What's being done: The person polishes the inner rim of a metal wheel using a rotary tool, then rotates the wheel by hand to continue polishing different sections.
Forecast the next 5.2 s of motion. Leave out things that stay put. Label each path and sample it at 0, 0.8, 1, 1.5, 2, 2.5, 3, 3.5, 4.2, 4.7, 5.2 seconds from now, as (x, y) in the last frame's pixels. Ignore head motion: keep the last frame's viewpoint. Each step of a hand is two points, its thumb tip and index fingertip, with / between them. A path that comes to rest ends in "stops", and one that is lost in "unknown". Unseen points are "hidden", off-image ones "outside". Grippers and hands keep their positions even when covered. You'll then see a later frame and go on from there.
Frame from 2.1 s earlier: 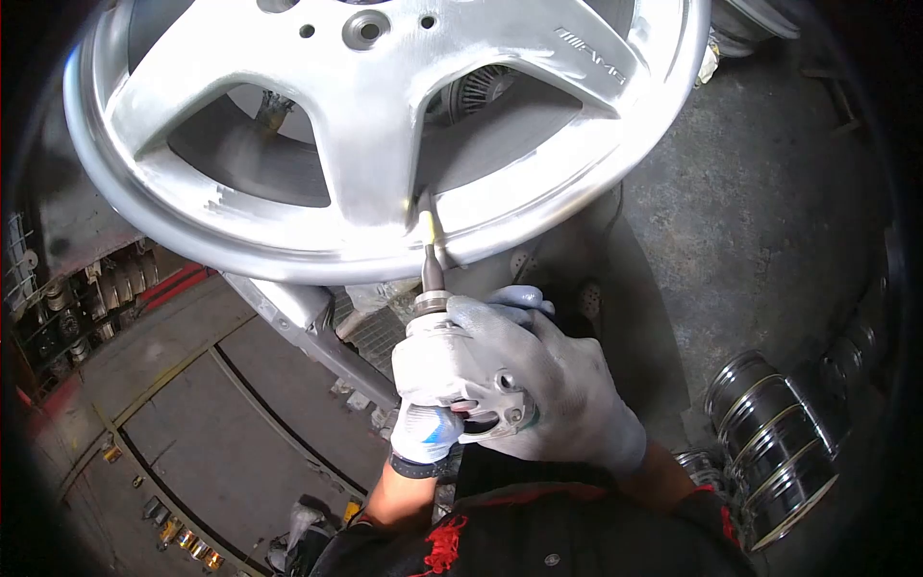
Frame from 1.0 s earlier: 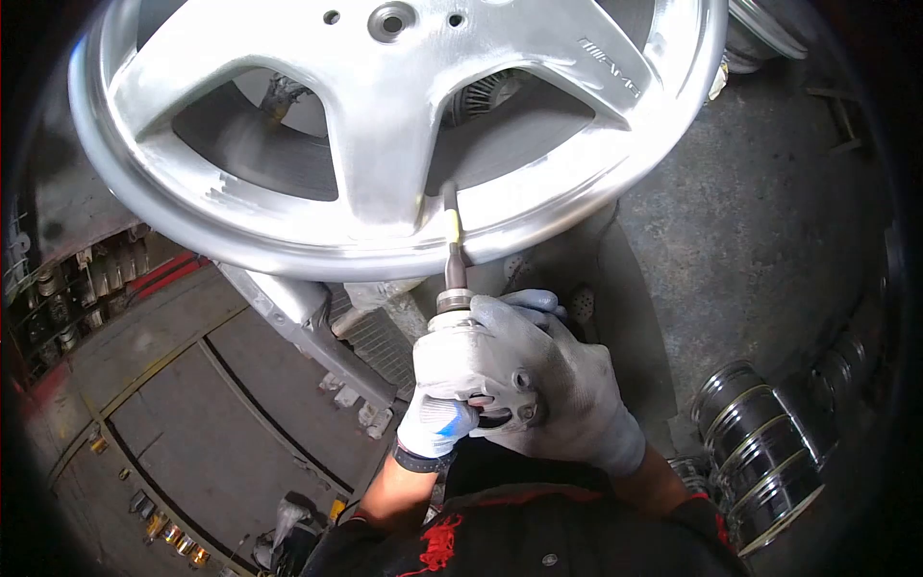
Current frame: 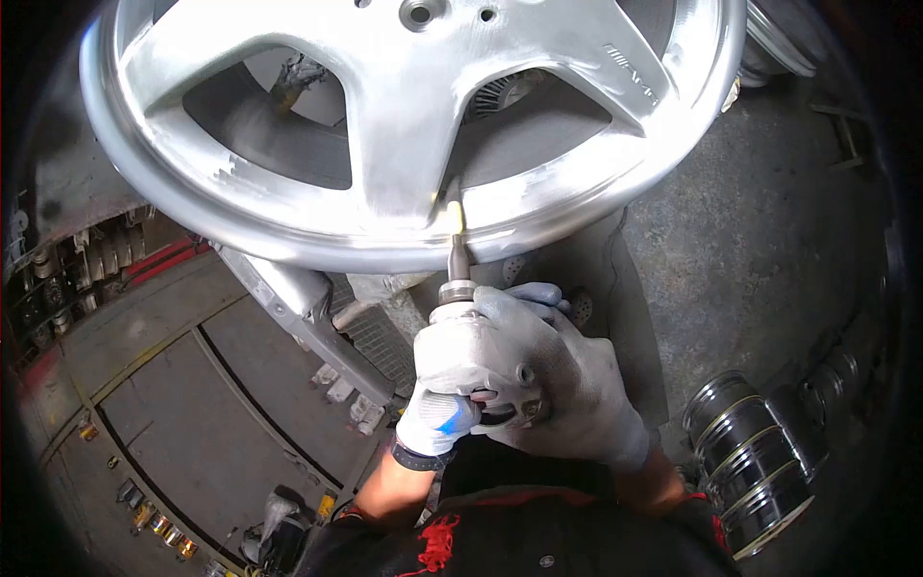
green and silver angle grinder with polishing bit: (464, 358) (481, 362) (483, 362) (487, 349) (545, 324) (496, 347) (462, 371) (454, 376) (500, 369) (512, 364) (616, 318)
left hand: (532, 334)/(544, 281) (535, 363)/(554, 295) (539, 348)/(558, 294) (544, 356)/(553, 278) (548, 356)/(560, 294) (522, 368)/(570, 291) (467, 418)/(534, 323) unknown
right hand: (484, 410)/(492, 298) (500, 412)/(509, 301) (502, 415)/(512, 297) (506, 409)/(517, 284) (550, 385)/(580, 262) (509, 398)/(523, 278) (482, 404)/(487, 315) (483, 413)/(477, 322) (506, 392)/(527, 326) (515, 398)/(525, 318) (613, 354)/(626, 244)

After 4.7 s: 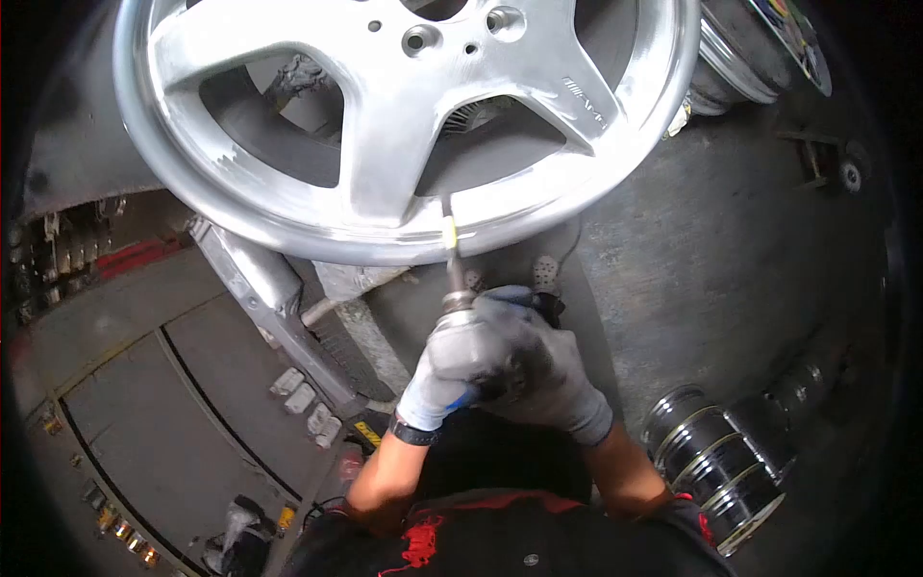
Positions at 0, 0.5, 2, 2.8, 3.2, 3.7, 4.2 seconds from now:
green and silver angle grinder with polishing bit: (473, 351) (567, 306) (635, 275) (568, 325) (553, 338) (559, 335) (585, 343)
left hand: (501, 353)/(517, 307) (579, 327)/(597, 285) (659, 304)/(643, 255) (589, 350)/(589, 299) (584, 340)/(579, 295) (574, 372)/(584, 304) (599, 380)/(599, 316)
right hand: (476, 384)/(486, 304) (565, 342)/(573, 241) (636, 297)/(620, 232) (578, 348)/(560, 269) (569, 357)/(547, 285) (568, 352)/(556, 288) (593, 372)/(577, 302)

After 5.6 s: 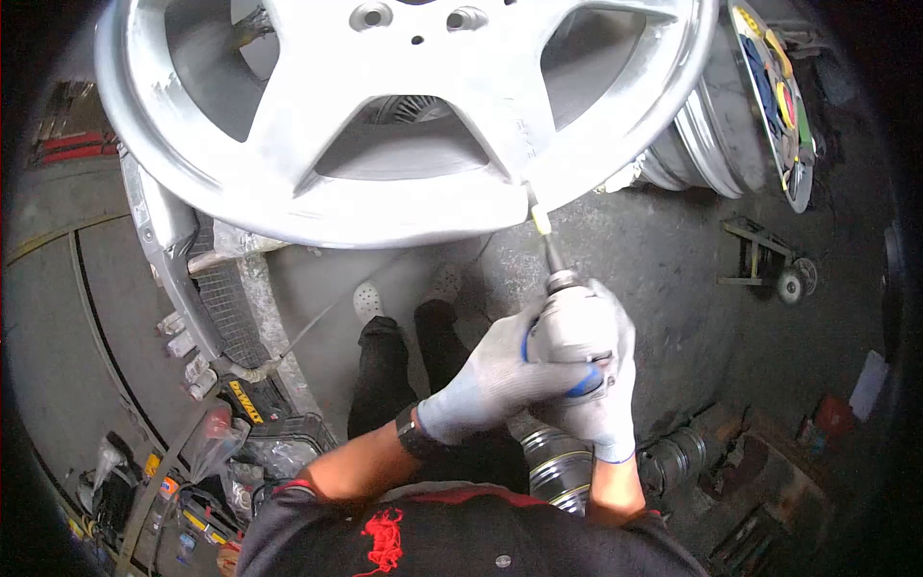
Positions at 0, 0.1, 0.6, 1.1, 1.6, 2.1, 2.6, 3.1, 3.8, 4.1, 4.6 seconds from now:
silver five-spoke alloy wheel: (412, 52) (412, 52) (412, 52) (412, 52) (412, 52) (412, 52) (412, 52) (412, 52) (412, 52) (412, 52) outside
green and silver angle grinder with polishing bit: (578, 329) (596, 317) (584, 320) (543, 335) (382, 372) (506, 343) (342, 346) (381, 331) (546, 457) (553, 426) (605, 424)
left hand: (588, 371)/(581, 311) (606, 359)/(602, 304) (597, 362)/(596, 312) (551, 380)/(555, 322) (407, 412)/(416, 365) (506, 390)/(530, 349) (332, 408)/(340, 319) (384, 393)/(373, 323) (491, 498)/(495, 435) (428, 413)/(413, 375) unknown
right hand: (530, 362)/(583, 288) (542, 353)/(596, 280) (529, 365)/(580, 281) (492, 374)/(553, 289) (375, 433)/(394, 309) (465, 387)/(492, 315) (342, 383)/(354, 291) (350, 366)/(370, 301) (570, 481)/(555, 391) (594, 424)/(570, 377) (644, 432)/(624, 376)

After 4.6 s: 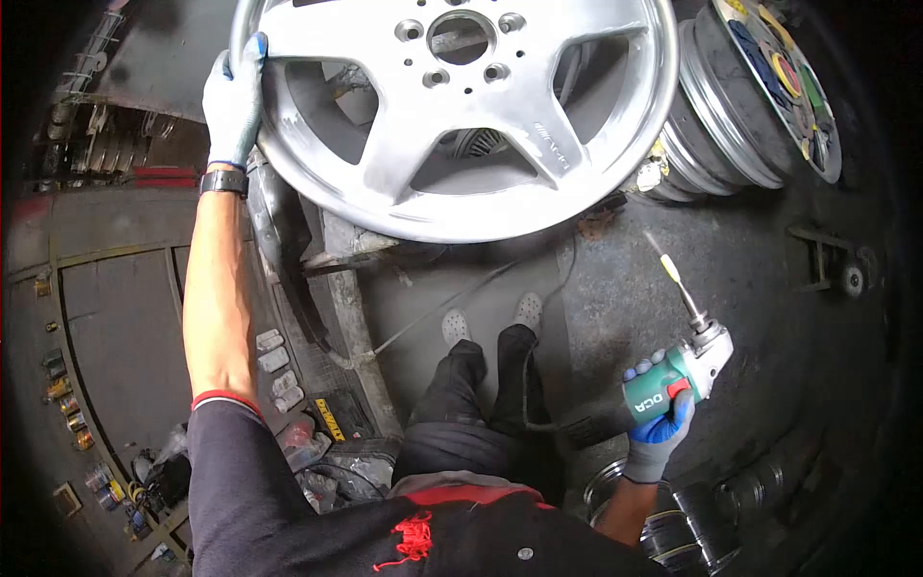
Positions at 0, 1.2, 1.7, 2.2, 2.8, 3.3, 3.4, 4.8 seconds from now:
silver five-spoke alloy wheel: (460, 55) (401, 70) (420, 65) (436, 84) (460, 77) (490, 46) stops
green and silver angle grinder with polishing bit: (656, 389) (649, 379) (690, 363) outside (712, 122) (661, 279) (651, 282) (596, 276)
left hand: (266, 35)/(251, 48) (261, 169)/(264, 178) (266, 182)/(276, 194) (266, 204)/(280, 200) (210, 47)/(236, 55) outside (321, 130)/(330, 123) (582, 208)/(566, 206)
right hand: (691, 393)/(671, 345) (700, 381)/(661, 333) (753, 364)/(715, 304) unknown

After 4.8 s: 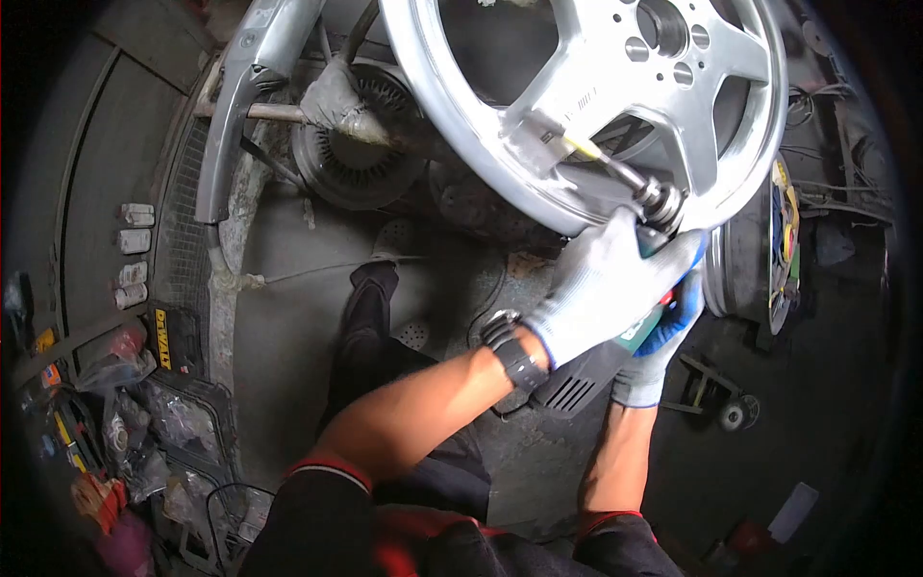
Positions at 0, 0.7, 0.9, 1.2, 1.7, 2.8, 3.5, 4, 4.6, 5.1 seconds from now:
green and silver angle grinder with polishing bit: (635, 314) (635, 328) (666, 301) (660, 300) (665, 310) (695, 271) (647, 335) (661, 305) (670, 290) (680, 275)
left hand: (694, 243)/(639, 231) (685, 240)/(644, 237) (721, 214)/(662, 216) (719, 211)/(666, 214) (724, 228)/(693, 214) (742, 143)/(737, 162) (686, 251)/(652, 239) (706, 215)/(657, 216) (706, 208)/(650, 208) (714, 196)/(656, 197)
right hand: (689, 268)/(677, 222) (688, 272)/(664, 227) (722, 243)/(701, 200) (724, 242)/(702, 199) (719, 252)/(694, 216) (740, 213)/(767, 186) (705, 280)/(679, 236) (714, 246)/(684, 206) (715, 237)/(689, 197) (728, 220)/(696, 183)

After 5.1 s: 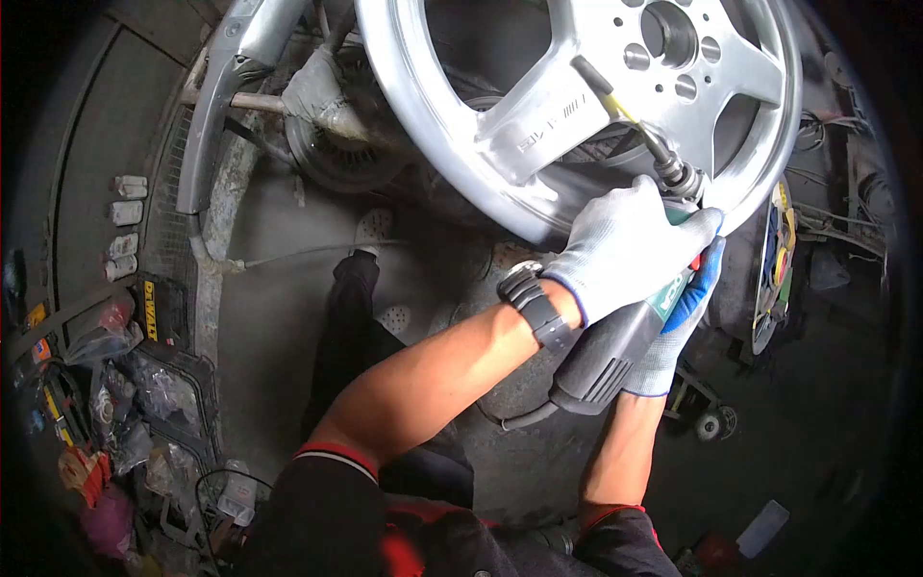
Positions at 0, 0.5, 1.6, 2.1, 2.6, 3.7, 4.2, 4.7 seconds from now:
green and silver angle grinder with polishing bit: (658, 296) (640, 322) (637, 343) (645, 353) (625, 346) (654, 325) (628, 336) (595, 331)
left hand: (703, 222)/(642, 213) (674, 241)/(624, 240) (664, 274)/(636, 258) (671, 283)/(645, 254) (653, 257)/(643, 233) (706, 212)/(708, 185) (639, 255)/(647, 224) (580, 273)/(598, 260)
right hand: (716, 245)/(687, 202) (688, 265)/(660, 226) (688, 291)/(669, 254) (686, 297)/(670, 267) (669, 284)/(665, 246) (694, 287)/(732, 252) (599, 327)/(695, 277) (522, 356)/(660, 283)

